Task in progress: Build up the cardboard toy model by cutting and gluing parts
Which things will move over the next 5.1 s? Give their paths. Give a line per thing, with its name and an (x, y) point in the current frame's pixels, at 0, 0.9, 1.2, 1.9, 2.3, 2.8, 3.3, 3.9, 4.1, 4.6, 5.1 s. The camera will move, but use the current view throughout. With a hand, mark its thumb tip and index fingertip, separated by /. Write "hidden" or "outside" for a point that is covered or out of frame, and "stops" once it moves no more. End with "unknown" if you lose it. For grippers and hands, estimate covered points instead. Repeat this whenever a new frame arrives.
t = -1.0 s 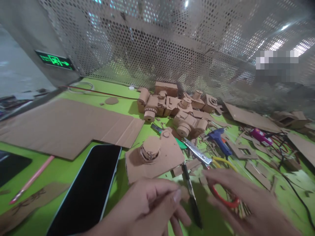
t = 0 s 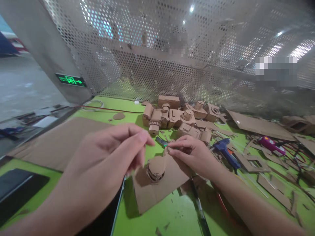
blue hot glue gun: (224, 149) (224, 149) (224, 149) (224, 149) (224, 149) (228, 148) (260, 141) (266, 141) (269, 138) (209, 151) (201, 154)
small cardboard piece: hidden (169, 150) (169, 150) (169, 150) (170, 151) (172, 153) (173, 153) (172, 153) (172, 153) (172, 140) (173, 141)
left hand: (149, 133)/(145, 154) (173, 151)/(170, 150) (173, 150)/(170, 151) (174, 150)/(171, 151) (174, 150)/(174, 152) (175, 153)/(176, 152) (177, 154)/(174, 153) (177, 154)/(174, 154) (177, 153)/(175, 154) (172, 137)/(166, 144) (175, 143)/(168, 149)
right hand: (170, 150)/(167, 146) (183, 146)/(171, 145) (185, 150)/(168, 153) (188, 155)/(168, 154) (226, 144)/(223, 141) (227, 157)/(229, 151) (237, 143)/(237, 141) (240, 135)/(235, 136) (242, 138)/(229, 143) (203, 156)/(200, 172) (194, 164)/(203, 182)

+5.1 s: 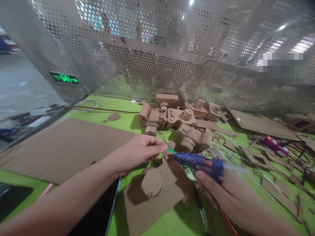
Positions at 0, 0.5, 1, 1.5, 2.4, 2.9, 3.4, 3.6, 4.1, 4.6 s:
blue hot glue gun: (203, 165) (204, 165) (203, 165) (203, 165) (218, 157) (218, 157) (221, 157) (222, 157) (230, 156) (240, 145)
small cardboard piece: (171, 145) (171, 146) (171, 145) (171, 145) (168, 157) (167, 156) (168, 156) (168, 154) (163, 136) (147, 107)
left hand: (173, 149)/(166, 153) (173, 150)/(168, 153) (175, 151)/(168, 153) (173, 151)/(168, 154) (172, 157)/(172, 158) (174, 154)/(169, 154) (178, 151)/(174, 150) (177, 149)/(175, 150) (168, 130)/(162, 137) (143, 100)/(143, 103)
right hand: (194, 172)/(205, 191) (195, 173)/(201, 187) (194, 170)/(207, 192) (194, 170)/(211, 198) (210, 156)/(207, 182) (209, 156)/(209, 181) (211, 159)/(206, 176) (212, 160)/(206, 175) (218, 155)/(210, 169) (222, 147)/(213, 155)

